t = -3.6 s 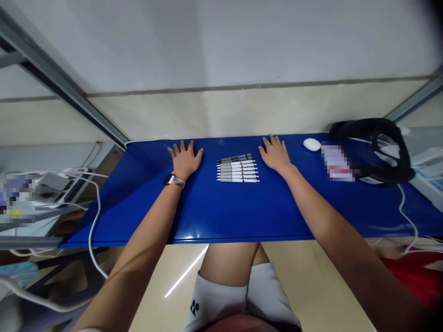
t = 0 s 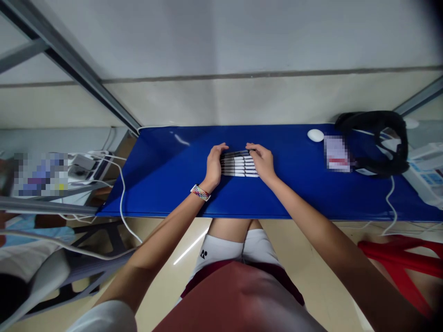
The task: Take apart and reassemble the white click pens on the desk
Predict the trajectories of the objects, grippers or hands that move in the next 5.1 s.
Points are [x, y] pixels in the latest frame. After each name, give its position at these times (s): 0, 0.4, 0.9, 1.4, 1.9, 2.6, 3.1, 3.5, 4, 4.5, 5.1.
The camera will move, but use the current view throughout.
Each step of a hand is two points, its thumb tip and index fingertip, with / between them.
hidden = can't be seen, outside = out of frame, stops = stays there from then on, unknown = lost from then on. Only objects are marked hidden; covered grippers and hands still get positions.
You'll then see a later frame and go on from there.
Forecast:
white click pen with grey grip: [239, 175] [239, 175] [239, 175] [238, 178] [238, 185] [250, 156] [238, 132] [234, 135] [234, 137] [238, 136] [239, 136]
left hand: [219, 146]/[228, 150] [219, 147]/[227, 152] [217, 146]/[224, 150] [212, 143]/[218, 148] [214, 143]/[220, 146] [244, 143]/[244, 149] [234, 135]/[234, 133] [230, 140]/[228, 141] [224, 131]/[222, 148] [229, 139]/[227, 135] [225, 132]/[227, 139]
right hand: [251, 152]/[245, 149] [250, 155]/[244, 152] [241, 177]/[234, 176] [243, 183]/[236, 183] [241, 185]/[242, 184] [251, 153]/[250, 154] [252, 129]/[253, 130] [247, 134]/[248, 134] [247, 140]/[247, 136] [250, 137]/[250, 134] [250, 137]/[251, 133]

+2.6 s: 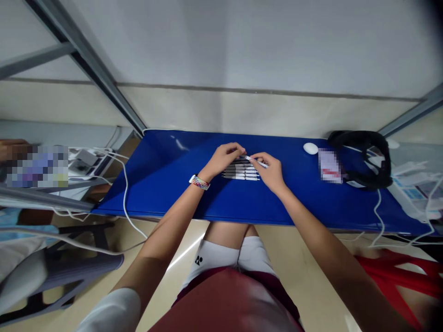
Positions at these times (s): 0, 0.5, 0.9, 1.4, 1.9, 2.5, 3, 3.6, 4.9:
white click pen with grey grip: [253, 160] [243, 141] [239, 144] [239, 146] [241, 144] [242, 144] [243, 142] [247, 142] [248, 142]
left hand: [246, 150]/[246, 156] [237, 142]/[237, 140] [233, 146]/[230, 148] [228, 138]/[224, 154] [231, 146]/[230, 142] [228, 139]/[229, 146] [228, 141]/[227, 141] [225, 136]/[224, 146] [221, 133]/[221, 149]
right hand: [252, 160]/[251, 160] [254, 138]/[254, 139] [249, 143]/[250, 142] [249, 148]/[248, 144] [251, 146]/[251, 142] [251, 145]/[252, 142] [254, 143]/[254, 141] [261, 141]/[260, 140] [263, 142]/[261, 140]

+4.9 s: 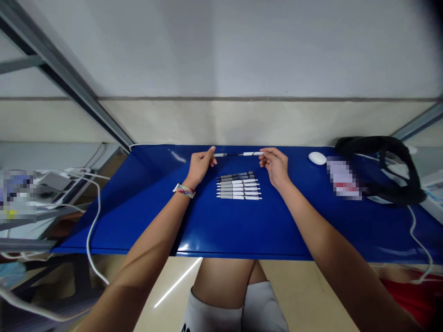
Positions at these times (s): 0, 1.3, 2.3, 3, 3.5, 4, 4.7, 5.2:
white click pen with grey grip: [246, 154] [242, 156] [235, 157] [236, 154] [238, 159] [238, 154] stops
left hand: [215, 146]/[216, 163] [218, 148]/[219, 166] [222, 153]/[223, 155] [225, 157]/[224, 151] [227, 160]/[226, 157] [226, 159]/[224, 154] stops
right hand: [263, 153]/[261, 151] [258, 154]/[257, 153] [249, 158]/[249, 156] [250, 157]/[250, 155] [252, 158]/[252, 156] [258, 152]/[253, 149] [259, 150]/[257, 148] [260, 150]/[258, 147]

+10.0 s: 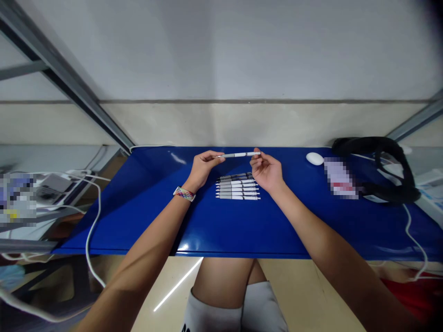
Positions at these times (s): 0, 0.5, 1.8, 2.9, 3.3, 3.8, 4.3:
white click pen with grey grip: [239, 155] [240, 154] [241, 155] [235, 171] stops
left hand: [226, 159]/[223, 155] [226, 160]/[224, 155] [226, 160]/[224, 156] [228, 171]/[229, 173] [229, 173]/[230, 175] [230, 163]/[232, 167] [221, 156]/[228, 164]
right hand: [260, 153]/[258, 148] [259, 152]/[258, 148] [260, 151]/[258, 148] [246, 169]/[243, 172] [247, 169]/[245, 173] [247, 166]/[243, 168] [245, 166]/[240, 165]

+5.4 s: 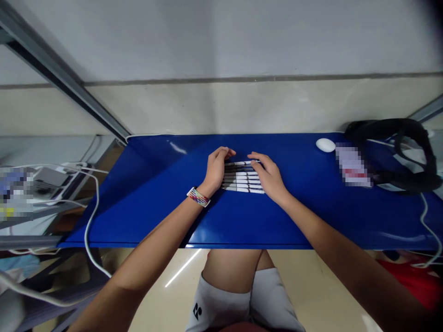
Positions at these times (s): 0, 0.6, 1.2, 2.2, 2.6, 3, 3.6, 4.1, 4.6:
white click pen with grey grip: [243, 190] [243, 190] [240, 189] [252, 165] [248, 153] [244, 152] [240, 149] stops
left hand: [227, 148]/[234, 156] [229, 148]/[235, 156] [219, 143]/[227, 151] [236, 146]/[242, 151] [240, 152]/[241, 151] [235, 148]/[236, 152] [229, 145]/[226, 156] [232, 148]/[230, 152] [230, 147]/[228, 148]
right hand: [252, 161]/[246, 158] [250, 161]/[245, 158] [241, 188]/[239, 191] [253, 166]/[250, 167] [261, 154]/[259, 154] [257, 153]/[259, 151] [251, 152]/[253, 149] [255, 148]/[255, 144] [255, 147]/[254, 146]

